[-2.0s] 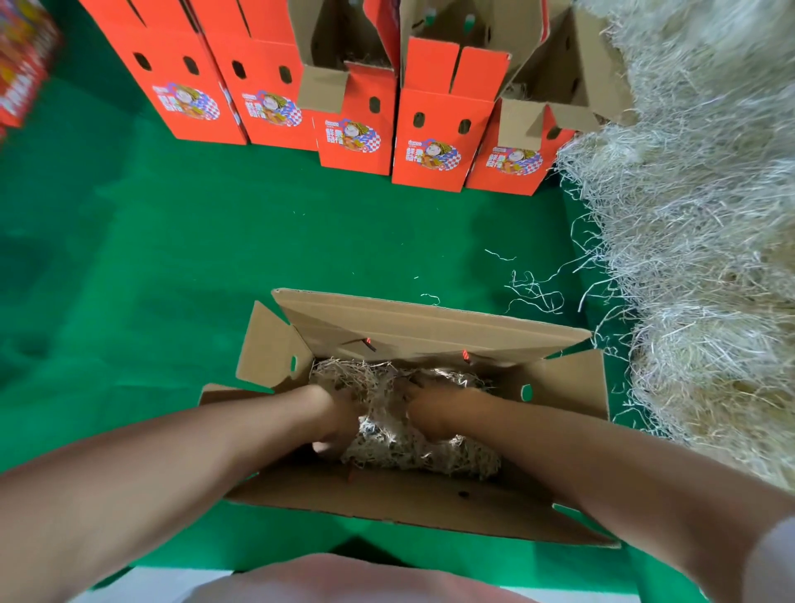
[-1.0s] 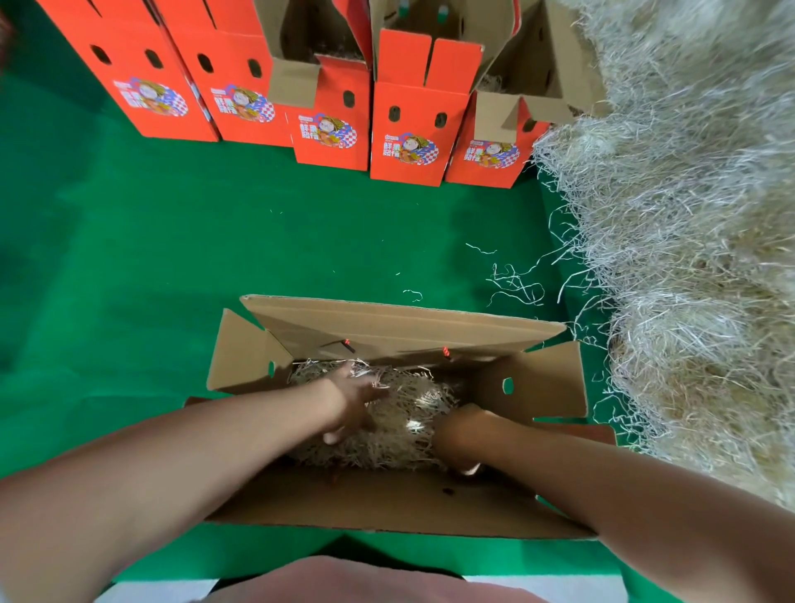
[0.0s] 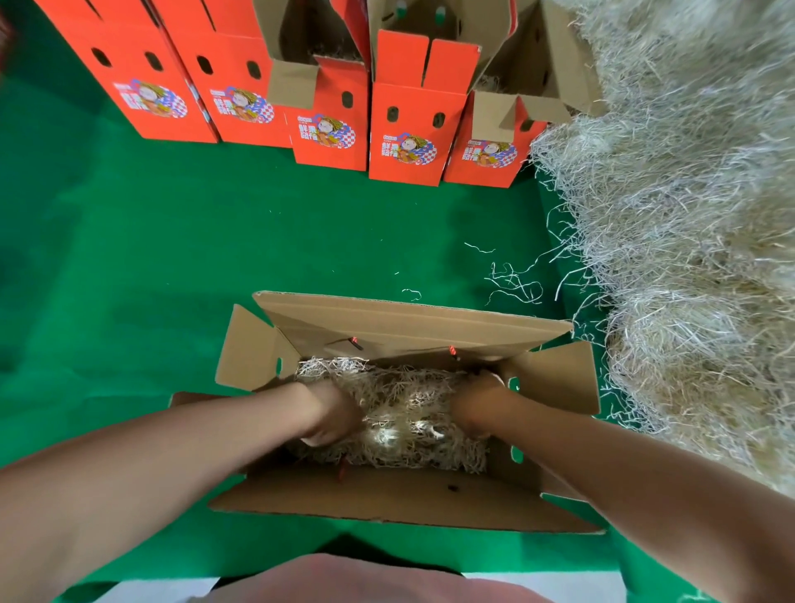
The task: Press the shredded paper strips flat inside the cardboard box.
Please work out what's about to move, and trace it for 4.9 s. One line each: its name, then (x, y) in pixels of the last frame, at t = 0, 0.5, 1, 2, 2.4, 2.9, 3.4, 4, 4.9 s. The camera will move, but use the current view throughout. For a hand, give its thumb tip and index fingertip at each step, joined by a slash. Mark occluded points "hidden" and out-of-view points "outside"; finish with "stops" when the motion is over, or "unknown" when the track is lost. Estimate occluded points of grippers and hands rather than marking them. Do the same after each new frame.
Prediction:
bunch of shredded paper strips: (395, 418) (390, 417) (384, 418) (375, 422) (380, 425) (387, 420) (387, 422) (390, 420) (383, 423)
left hand: (347, 435)/(346, 424) (331, 436)/(377, 414) (307, 444)/(338, 430) (320, 408)/(323, 394) (315, 424)/(339, 411) (360, 413)/(368, 416) (373, 418)/(401, 401) (359, 444)/(375, 427) (319, 386)/(336, 392)
right hand: (468, 415)/(465, 411) (438, 437)/(433, 425) (413, 419)/(398, 407) (410, 440)/(406, 432) (416, 413)/(370, 397) (429, 444)/(389, 424) (415, 426)/(405, 406) (430, 415)/(417, 419) (452, 407)/(437, 403)

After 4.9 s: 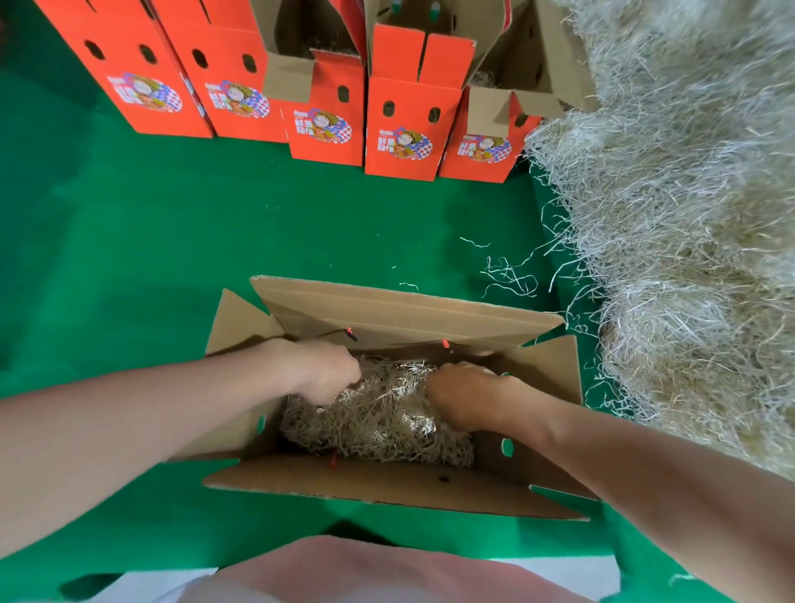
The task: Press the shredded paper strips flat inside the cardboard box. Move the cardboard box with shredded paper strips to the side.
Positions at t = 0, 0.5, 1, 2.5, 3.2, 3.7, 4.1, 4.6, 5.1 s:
red cardboard fruit box: (385, 404) (385, 404) (393, 413) (288, 277) outside outside outside outside outside
bunch of shredded paper strips: (383, 414) (376, 412) (386, 428) (285, 276) outside outside outside hidden hidden
left hand: (319, 378)/(335, 384) (314, 405)/(325, 400) (336, 393)/(318, 397) (229, 315)/(145, 226) outside outside outside outside outside
right hand: (450, 397)/(435, 394) (431, 401)/(417, 395) (434, 350)/(404, 345) (377, 257)/(348, 218) outside/(8, 64) outside outside outside outside

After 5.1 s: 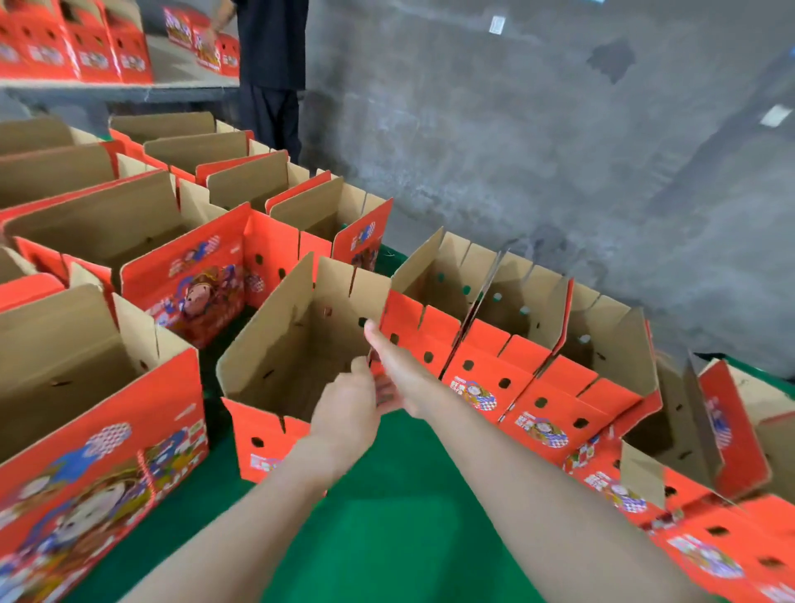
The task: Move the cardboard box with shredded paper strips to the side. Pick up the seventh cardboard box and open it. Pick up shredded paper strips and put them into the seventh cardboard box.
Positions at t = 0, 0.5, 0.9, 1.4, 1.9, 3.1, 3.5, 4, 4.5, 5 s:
red cardboard fruit box: (304, 373) (376, 435) outside outside outside outside outside stops
left hand: (362, 393)/(362, 368) (510, 470)/(521, 439) outside outside outside outside outside outside outside outside
right hand: (358, 329)/(356, 367) (501, 451)/(484, 438) outside outside outside outside outside outside unknown

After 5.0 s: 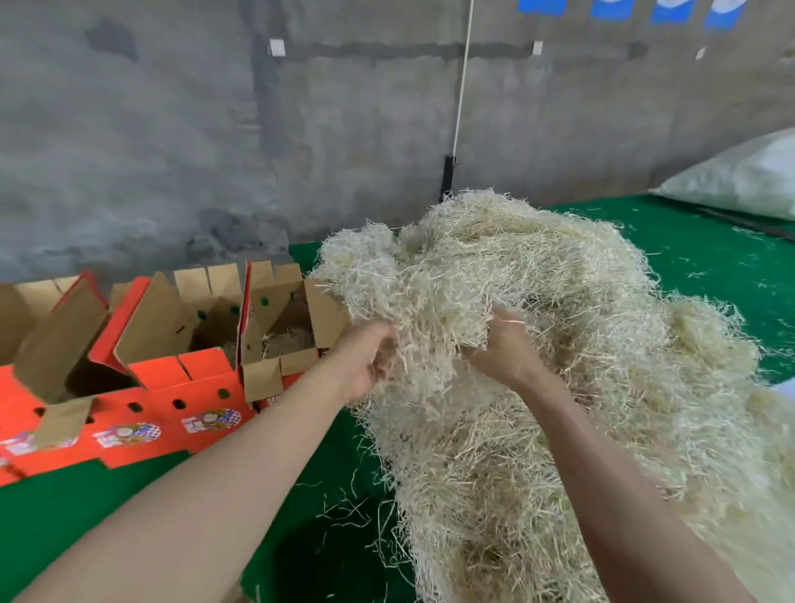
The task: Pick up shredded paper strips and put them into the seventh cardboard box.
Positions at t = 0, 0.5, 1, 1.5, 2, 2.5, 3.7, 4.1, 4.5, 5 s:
bunch of shredded paper strips: (429, 329) (406, 347) (395, 342) (380, 329) (360, 313) (333, 292) (371, 319) (358, 314) (258, 292) (335, 344)
left hand: (396, 331)/(403, 329) (394, 318)/(383, 320) (406, 325)/(395, 330) (378, 304)/(371, 312) (364, 291)/(363, 285) (312, 271)/(315, 269) (362, 343)/(361, 332) (329, 314)/(328, 295) (249, 300)/(233, 298) (336, 354)/(339, 325)
right hand: (463, 349)/(461, 333) (486, 362)/(466, 326) (433, 356)/(436, 320) (469, 367)/(464, 355) (471, 375)/(461, 330) (453, 372)/(453, 361) (435, 363)/(449, 371) (469, 339)/(479, 355) (512, 371)/(515, 366) (335, 333)/(364, 243)

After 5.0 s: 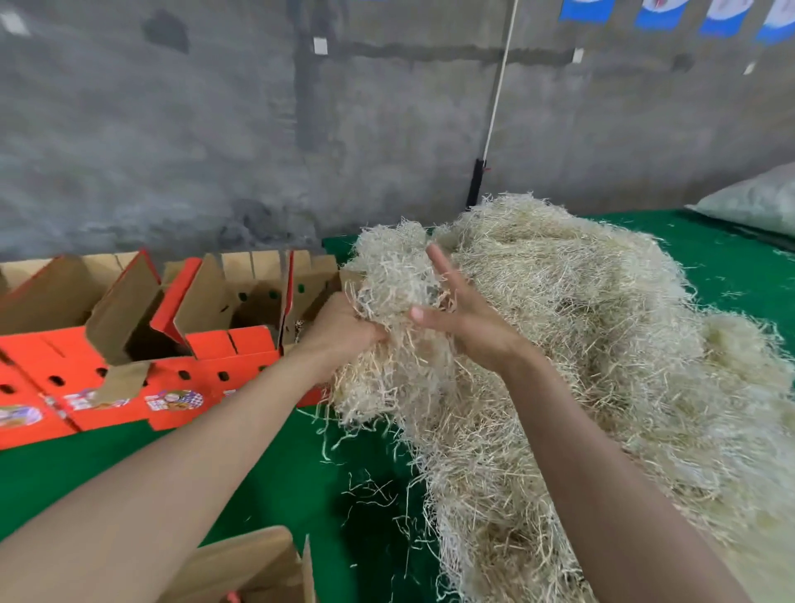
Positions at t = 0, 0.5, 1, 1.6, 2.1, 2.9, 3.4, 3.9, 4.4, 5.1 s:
bunch of shredded paper strips: (391, 326) (166, 497) outside outside outside outside outside outside outside outside
left hand: (389, 336)/(392, 309) (138, 535)/(161, 445) outside outside outside outside outside outside outside outside
right hand: (402, 313)/(426, 235) (225, 488)/(251, 418) outside/(175, 557) outside outside outside outside outside outside outside

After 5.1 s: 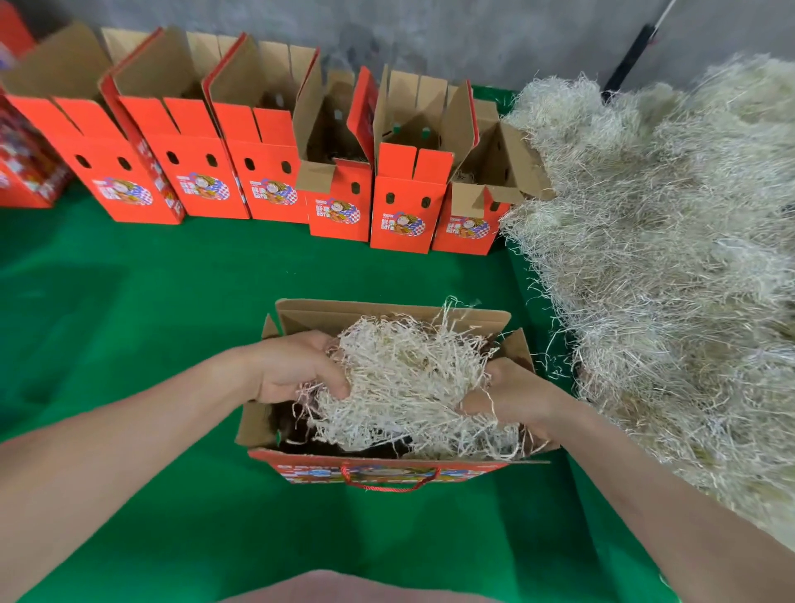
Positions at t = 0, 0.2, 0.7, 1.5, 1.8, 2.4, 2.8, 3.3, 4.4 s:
bunch of shredded paper strips: (404, 385) (406, 380) (394, 391) (397, 401) (400, 397) (394, 388) (395, 391) (401, 390) (392, 393)
left hand: (344, 398)/(335, 348) (361, 405)/(346, 352) (363, 366)/(332, 336) (382, 380)/(344, 352) (367, 358)/(327, 340) (378, 332)/(345, 333) (366, 404)/(361, 358) (347, 390)/(348, 350) (338, 405)/(336, 367)
right hand: (459, 410)/(466, 389) (430, 394)/(445, 357) (417, 377)/(440, 335) (403, 381)/(432, 359) (445, 371)/(469, 355) (403, 372)/(428, 357) (387, 391)/(417, 357) (424, 383)/(455, 353) (413, 395)/(443, 348)

